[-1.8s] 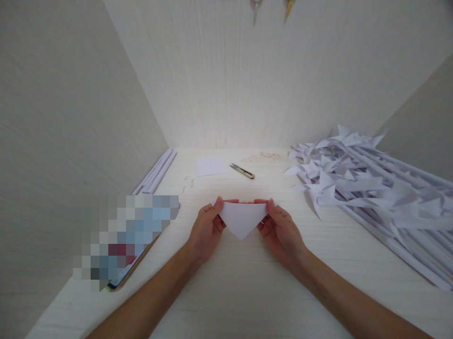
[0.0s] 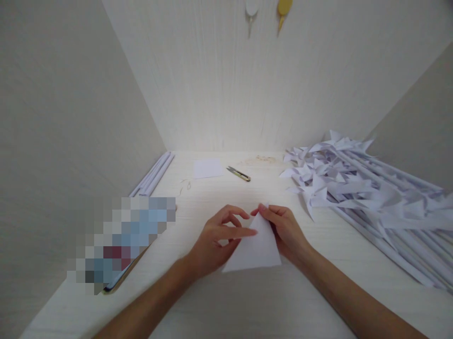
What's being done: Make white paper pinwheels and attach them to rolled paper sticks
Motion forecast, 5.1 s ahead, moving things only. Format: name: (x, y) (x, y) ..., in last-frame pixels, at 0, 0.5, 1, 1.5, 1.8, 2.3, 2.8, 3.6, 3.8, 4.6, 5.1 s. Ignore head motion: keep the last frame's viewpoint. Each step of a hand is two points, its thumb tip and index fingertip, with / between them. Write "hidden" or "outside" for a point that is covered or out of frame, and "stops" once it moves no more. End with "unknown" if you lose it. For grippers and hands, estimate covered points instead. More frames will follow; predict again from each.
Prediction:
creased white paper square: (257, 249) (253, 233) (244, 236) (244, 241) (245, 243) (243, 245) (240, 243) (245, 230) (245, 229) (248, 234) (248, 227)
left hand: (245, 235)/(257, 233) (248, 233)/(249, 241) (244, 225)/(244, 228) (247, 226)/(238, 229) (248, 228)/(238, 228) (247, 228)/(234, 227) (244, 227)/(231, 226) (243, 220)/(242, 219) (242, 220)/(242, 219) (247, 236)/(234, 232) (241, 220)/(240, 214)
right hand: (257, 203)/(254, 215) (253, 208)/(249, 217) (246, 219)/(243, 216) (253, 219)/(247, 216) (255, 223)/(251, 220) (254, 227)/(251, 223) (247, 223)/(247, 226) (254, 212)/(260, 229) (255, 213)/(260, 229) (255, 217)/(265, 236) (260, 211)/(264, 229)

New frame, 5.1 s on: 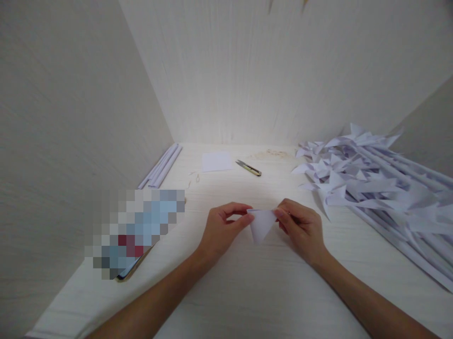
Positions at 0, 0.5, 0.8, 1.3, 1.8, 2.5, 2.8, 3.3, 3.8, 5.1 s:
creased white paper square: (261, 223) (258, 223) (256, 218) (255, 217) (249, 213) (241, 215) (242, 215) (243, 217) (252, 232) (253, 236)
small metal thread snips: (249, 168) (249, 168) (249, 168) (249, 168) (249, 168) (248, 166) (246, 167) (267, 173) (260, 216) (257, 218)
left hand: (254, 215)/(252, 210) (252, 214)/(251, 218) (249, 208)/(250, 212) (253, 209)/(253, 221) (247, 202)/(249, 210) (240, 200)/(243, 209) (241, 201)/(243, 207) (243, 203)/(243, 206) (252, 214)/(254, 217) (256, 219)/(254, 228)
right hand: (276, 207)/(278, 226) (272, 210)/(276, 228) (271, 207)/(275, 226) (270, 204)/(272, 222) (264, 206)/(265, 225) (241, 167)/(251, 164) (244, 168)/(250, 165) (257, 177)/(264, 186) (258, 216)/(263, 229) (258, 216)/(261, 231)

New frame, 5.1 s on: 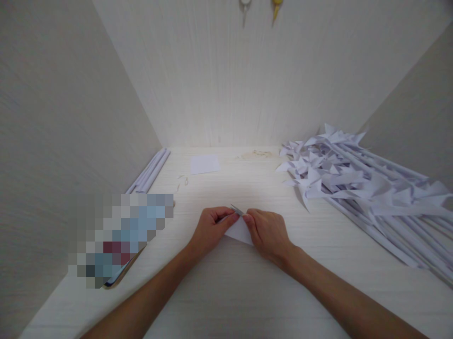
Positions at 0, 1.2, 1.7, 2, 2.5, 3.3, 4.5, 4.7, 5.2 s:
creased white paper square: (239, 232) (239, 232) (229, 215) (235, 207) (223, 204) (241, 210) (239, 233) (239, 235) (243, 224)
small metal thread snips: (243, 215) (249, 205) (245, 213) (256, 202) (254, 205) (258, 198) (251, 211) (247, 214) (252, 205)
left hand: (240, 216)/(240, 224) (241, 216)/(240, 222) (229, 202)/(231, 205) (235, 216)/(234, 192) (217, 192)/(220, 211) (236, 208)/(231, 216) (232, 214)/(236, 220) (236, 219)/(235, 227) (232, 210)/(229, 220)
right hand: (243, 213)/(248, 227) (250, 202)/(252, 223) (237, 218)/(249, 226) (242, 210)/(253, 218) (240, 211)/(250, 220) (245, 203)/(249, 211) (240, 215)/(246, 224) (240, 216)/(246, 226) (245, 209)/(254, 219)

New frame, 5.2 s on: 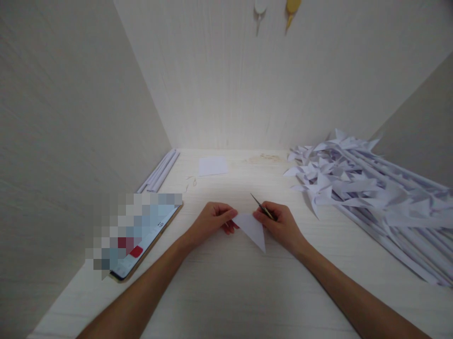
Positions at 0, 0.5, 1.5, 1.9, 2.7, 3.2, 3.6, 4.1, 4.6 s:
creased white paper square: (251, 227) (252, 226) (249, 235) (249, 231) (255, 222) (248, 210) stops
small metal thread snips: (263, 208) (261, 208) (256, 215) (260, 211) (267, 197) (265, 200) (270, 197) stops
left hand: (241, 212)/(238, 222) (241, 214)/(237, 223) (244, 220)/(236, 230) (239, 210)/(215, 222) (240, 216)/(243, 210) (239, 209)/(236, 218) (241, 215)/(243, 222) (241, 212)/(240, 218) (241, 211)/(238, 219)
right hand: (254, 213)/(262, 222) (252, 211)/(260, 220) (247, 218)/(254, 227) (250, 213)/(258, 222) (261, 199)/(255, 211) (252, 208)/(257, 212) (259, 204)/(264, 211) (259, 204)/(265, 211) (256, 204)/(261, 213)

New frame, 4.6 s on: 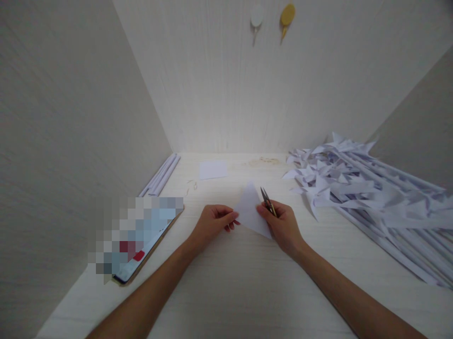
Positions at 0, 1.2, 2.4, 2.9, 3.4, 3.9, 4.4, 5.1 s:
creased white paper square: (251, 211) (250, 246) (249, 201) (258, 191) (259, 191) (244, 161) (248, 162) (251, 163)
small metal thread snips: (268, 202) (256, 226) (286, 193) (298, 191) (299, 189) (275, 193) (264, 200) (262, 200)
left hand: (241, 214)/(238, 222) (254, 238)/(237, 242) (227, 194)/(217, 202) (243, 186)/(249, 186) (248, 189)/(249, 198) (245, 172)/(241, 173) stops
right hand: (255, 207)/(260, 216) (238, 255)/(255, 241) (273, 197)/(278, 205) (285, 190)/(286, 199) (287, 187)/(288, 196) (273, 191)/(264, 196) (266, 196)/(253, 203) (262, 201)/(259, 215)

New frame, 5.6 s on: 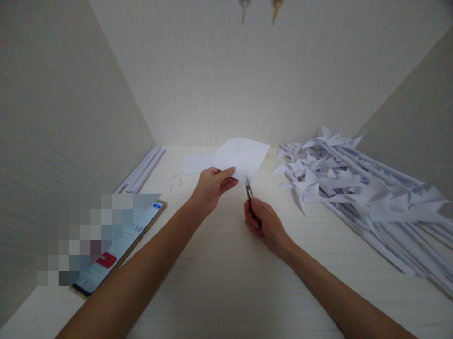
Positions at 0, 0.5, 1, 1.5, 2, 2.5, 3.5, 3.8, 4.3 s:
creased white paper square: (241, 158) (241, 158) (240, 158) (243, 162) (248, 161) (250, 168) (220, 156) (220, 144) (239, 153)
left hand: (236, 169)/(231, 171) (238, 168)/(233, 171) (239, 170)/(235, 173) (242, 174)/(238, 177) (247, 178)/(244, 178) (249, 181)/(246, 182) (217, 161)/(207, 169) (231, 164)/(227, 166) (246, 173)/(244, 176)

